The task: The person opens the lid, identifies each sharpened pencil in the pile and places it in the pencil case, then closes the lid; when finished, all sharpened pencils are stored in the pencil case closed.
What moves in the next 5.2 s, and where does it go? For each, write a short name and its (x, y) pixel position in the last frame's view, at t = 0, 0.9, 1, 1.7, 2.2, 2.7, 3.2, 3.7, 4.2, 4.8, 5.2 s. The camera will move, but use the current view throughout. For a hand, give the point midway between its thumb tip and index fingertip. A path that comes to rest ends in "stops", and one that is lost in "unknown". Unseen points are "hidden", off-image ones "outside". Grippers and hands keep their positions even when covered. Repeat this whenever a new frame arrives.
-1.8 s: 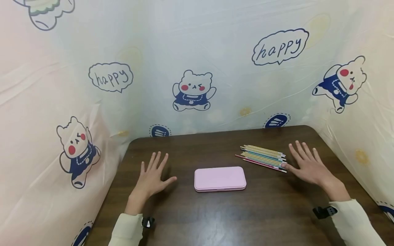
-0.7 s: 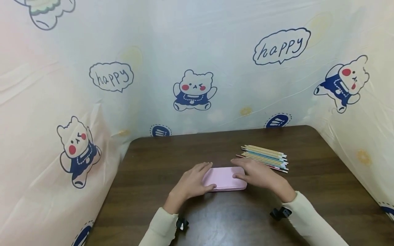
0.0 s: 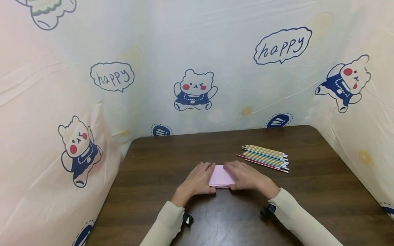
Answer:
pink pencil case: (222, 176) (221, 176) (221, 176) (219, 175) (217, 168) stops
left hand: (210, 176) (211, 176) (211, 176) (196, 172) (192, 175) stops
right hand: (221, 177) (220, 178) (220, 178) (221, 167) (228, 146) (227, 149) (230, 145) (255, 147) (276, 159) (277, 172) (275, 174)

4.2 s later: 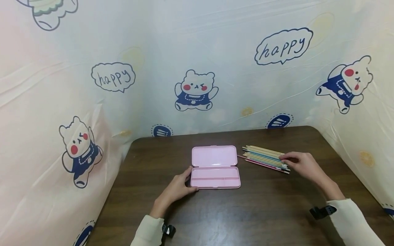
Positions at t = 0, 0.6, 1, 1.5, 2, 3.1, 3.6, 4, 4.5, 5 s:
pink pencil: hidden (265, 166) (265, 167) (265, 168) (261, 162) (215, 167) (214, 176) stops
right hand: (276, 160) (278, 173) (276, 175) (276, 173) (275, 168) (227, 166) (222, 174) (222, 176) (240, 159) (275, 156)

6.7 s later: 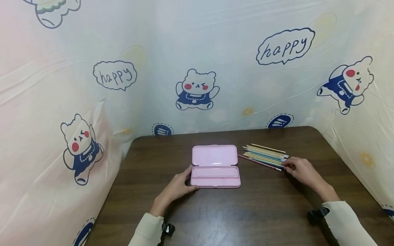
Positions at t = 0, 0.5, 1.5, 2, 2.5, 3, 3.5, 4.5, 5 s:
blue striped pencil: (266, 161) (265, 156) (238, 147) (224, 152) (218, 164) (216, 173) stops
right hand: (278, 167) (280, 161) (253, 149) (237, 153) (227, 163) (223, 172) (223, 174) (256, 154) (273, 157)

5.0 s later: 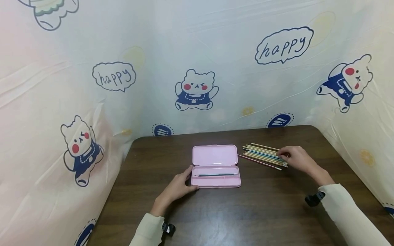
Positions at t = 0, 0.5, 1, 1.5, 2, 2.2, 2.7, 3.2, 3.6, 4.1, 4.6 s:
yellow striped pencil: hidden (265, 159) (265, 160) (264, 160) (264, 159) (263, 156) (259, 150) (243, 153) (227, 157) (217, 166) (216, 172)
right hand: (273, 156) (276, 163) (275, 163) (274, 165) (274, 162) (275, 161) (272, 155) (256, 154) (240, 157) (227, 165) (223, 171)

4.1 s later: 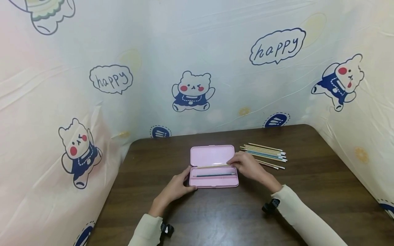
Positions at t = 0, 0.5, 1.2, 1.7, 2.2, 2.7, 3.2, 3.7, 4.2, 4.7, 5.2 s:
blue striped pencil: (265, 154) (265, 154) (265, 154) (265, 154) (265, 154) (265, 154) (265, 154) (263, 156) (263, 155) (261, 151) (250, 145)
right hand: (225, 165) (220, 171) (221, 174) (233, 159) (266, 150) (277, 157) (277, 160) (275, 161) (274, 159) (275, 155) (265, 148)

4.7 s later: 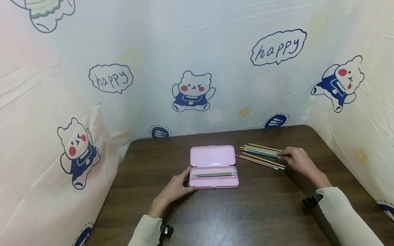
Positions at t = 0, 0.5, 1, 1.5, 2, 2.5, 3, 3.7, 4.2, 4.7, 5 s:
blue striped pencil: (262, 152) (251, 145) (233, 147) (219, 154) (215, 165) (215, 172) stops
right hand: (275, 156) (265, 148) (248, 149) (233, 154) (224, 162) (222, 170) (222, 171) (241, 154) (268, 150) (272, 155) (272, 156)

